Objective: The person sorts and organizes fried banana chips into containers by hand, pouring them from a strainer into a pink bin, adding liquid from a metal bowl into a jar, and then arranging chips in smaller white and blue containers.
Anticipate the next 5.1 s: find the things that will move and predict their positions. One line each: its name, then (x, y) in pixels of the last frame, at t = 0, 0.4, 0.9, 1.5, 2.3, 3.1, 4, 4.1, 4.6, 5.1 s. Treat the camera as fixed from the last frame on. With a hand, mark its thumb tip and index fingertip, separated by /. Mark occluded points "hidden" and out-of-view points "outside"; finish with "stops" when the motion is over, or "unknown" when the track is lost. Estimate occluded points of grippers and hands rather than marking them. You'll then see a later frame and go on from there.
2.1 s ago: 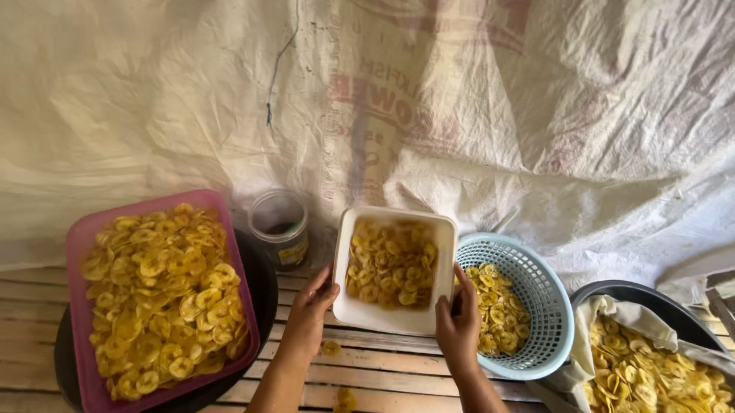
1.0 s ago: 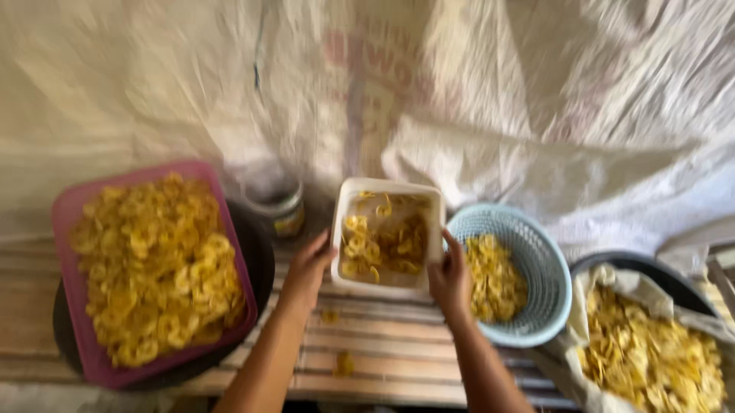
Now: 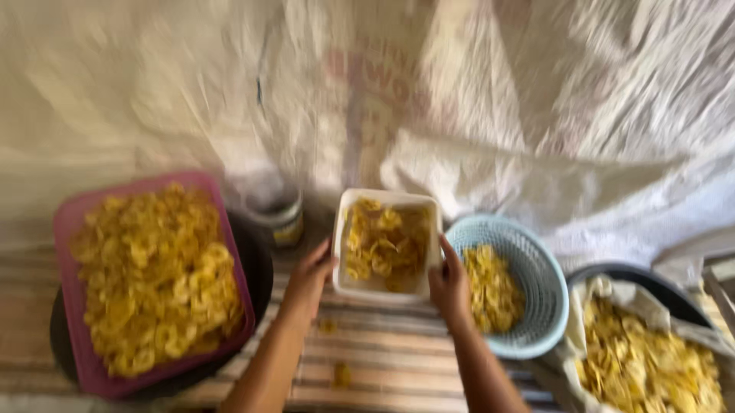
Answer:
left hand: (339, 257)/(340, 240) (337, 251)/(333, 232) (334, 257)/(332, 237) (334, 262)/(334, 243) (333, 270)/(331, 252) (332, 278)/(329, 260) (331, 259)/(329, 240) (333, 276)/(330, 260) stops
right hand: (439, 281)/(448, 247) (439, 264)/(451, 231) (437, 265)/(447, 233) (438, 278)/(449, 248) (434, 281)/(442, 250) (435, 279)/(442, 249) (439, 278)/(451, 242) (435, 283)/(442, 247) (436, 281)/(442, 246) (437, 291)/(443, 258)

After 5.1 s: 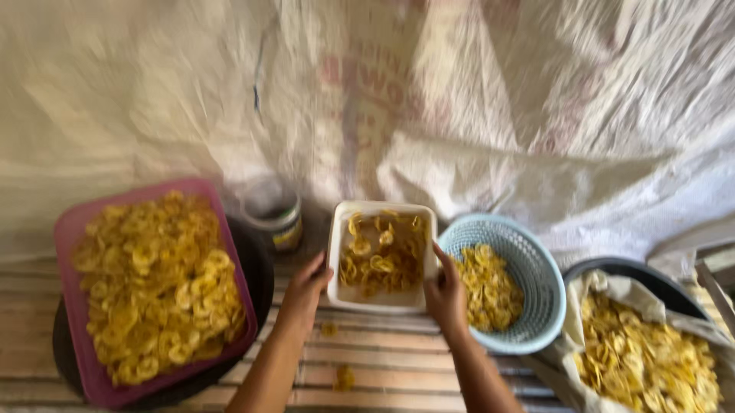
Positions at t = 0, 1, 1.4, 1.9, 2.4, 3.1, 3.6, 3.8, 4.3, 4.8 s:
left hand: (330, 277)/(327, 261) (326, 269)/(321, 251) (327, 277)/(325, 261) (328, 284)/(325, 267) (327, 285)/(323, 269) (329, 267)/(324, 251) (328, 265)/(328, 248) (329, 261)/(326, 244) (330, 268)/(328, 251) (329, 273)/(326, 254)
right hand: (433, 292)/(439, 259) (431, 285)/(437, 256) (433, 278)/(437, 248) (430, 284)/(432, 254) (429, 285)/(431, 257) (433, 285)/(437, 257) (432, 290)/(440, 260) (436, 272)/(445, 240) (435, 275)/(441, 245) (434, 278)/(440, 250)

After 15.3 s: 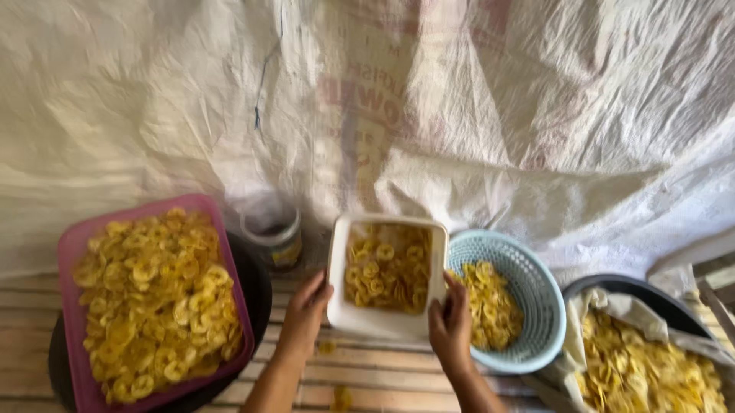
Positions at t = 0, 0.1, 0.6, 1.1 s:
left hand: (330, 280)/(329, 265) (330, 298)/(331, 284) (331, 292)/(329, 279) (328, 297)/(325, 285)

